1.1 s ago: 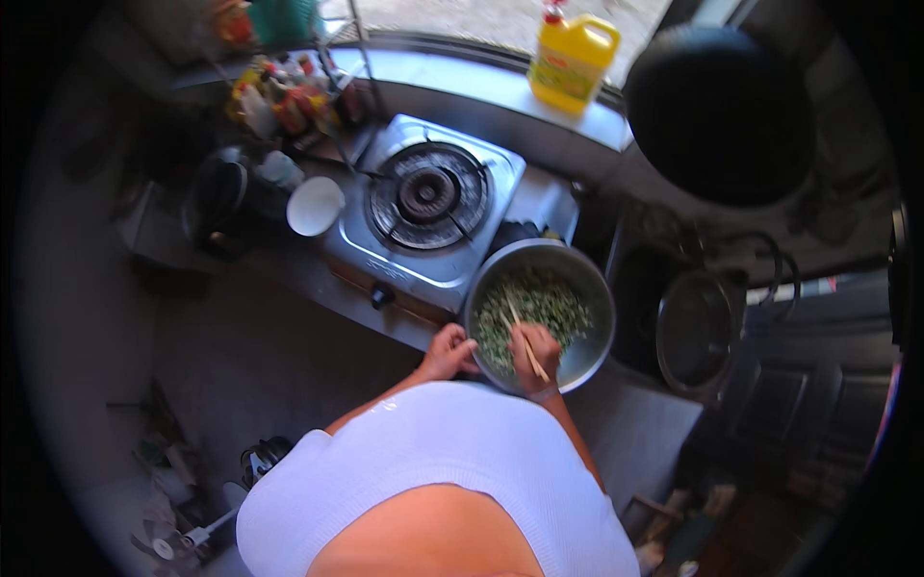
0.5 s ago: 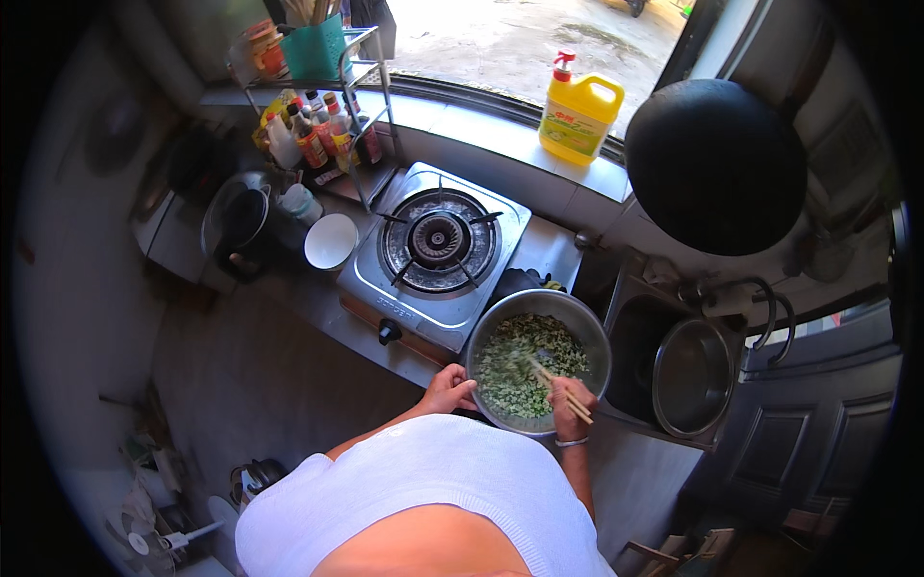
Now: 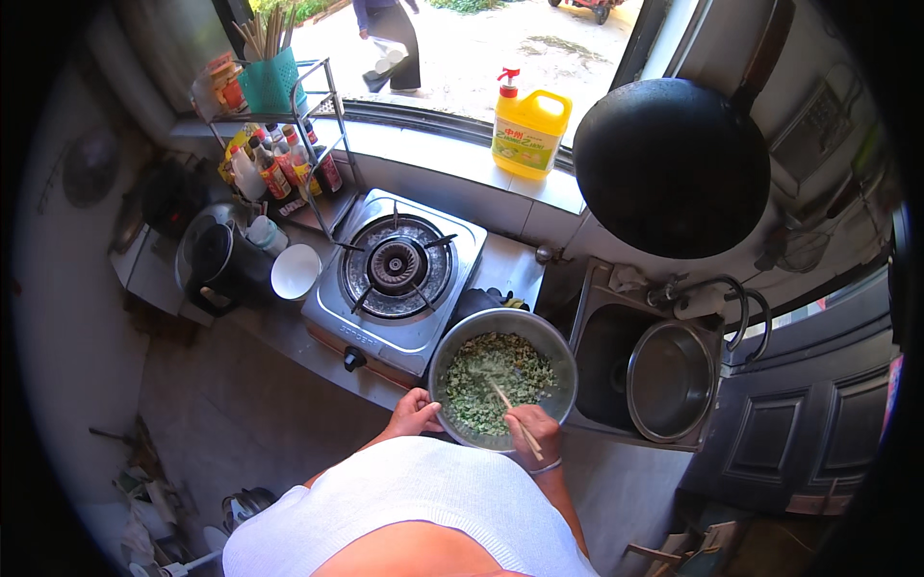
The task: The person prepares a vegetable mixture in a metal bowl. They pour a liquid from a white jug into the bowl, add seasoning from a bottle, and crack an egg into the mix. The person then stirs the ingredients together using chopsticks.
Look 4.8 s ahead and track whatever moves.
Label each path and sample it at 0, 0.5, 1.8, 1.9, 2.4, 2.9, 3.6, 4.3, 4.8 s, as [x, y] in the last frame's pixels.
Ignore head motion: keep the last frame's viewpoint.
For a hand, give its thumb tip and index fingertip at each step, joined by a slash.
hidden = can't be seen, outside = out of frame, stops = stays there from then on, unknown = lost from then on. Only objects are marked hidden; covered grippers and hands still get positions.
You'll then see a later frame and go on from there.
metal bowl of chopped vegetables: [502, 379] [505, 379] [504, 379] [505, 378] [506, 379] [506, 379] [525, 428] [624, 526] [652, 519]
pair of wooden chopsticks: [517, 420] [546, 426] [542, 403] [546, 398] [539, 393] [520, 439] [560, 504] outside [628, 568]
left hand: [438, 404]/[433, 402] [441, 404]/[436, 402] [441, 399]/[440, 398] [442, 400]/[440, 398] [441, 399]/[439, 398] [456, 405]/[462, 403] [462, 459]/[471, 441] [569, 542]/[574, 524] [603, 531]/[606, 516]
right hand: [509, 416]/[512, 413] [542, 421]/[542, 422] [534, 400]/[538, 394] [540, 397]/[543, 392] [535, 384]/[534, 381] [512, 433]/[511, 430] [555, 496]/[558, 491] [654, 575]/[657, 571] [638, 564]/[630, 556]

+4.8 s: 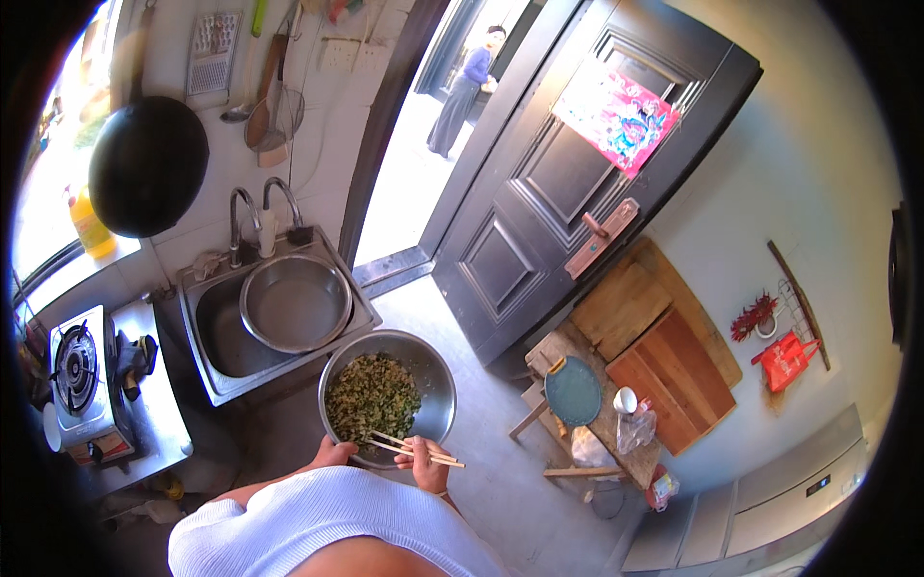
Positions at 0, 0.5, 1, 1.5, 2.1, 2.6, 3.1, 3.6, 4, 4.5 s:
metal bowl of chopped vegetables: [387, 400] [351, 384] [340, 373] [330, 362] [329, 369] [315, 368] [323, 373] [311, 364] [258, 375] [175, 403]
pair of wooden chopsticks: [416, 450] [347, 412] [362, 382] [354, 416] [368, 409] [375, 410] [356, 389] [357, 415] [302, 414] [222, 426]
left hand: [353, 445]/[348, 433] [316, 435]/[312, 423] [307, 424]/[304, 414] [315, 425]/[304, 406] [308, 428]/[300, 417] [301, 425]/[294, 414] [305, 431]/[298, 415] [297, 424]/[297, 412] [273, 436]/[267, 422] [201, 456]/[204, 452]
right hand: [416, 438]/[405, 441] [332, 400]/[331, 396] [354, 375]/[353, 370] [336, 411]/[333, 407] [357, 410]/[350, 405] [363, 400]/[364, 409] [349, 378]/[340, 382] [347, 418]/[346, 410] [312, 444]/[299, 409] [332, 436]/[327, 435]

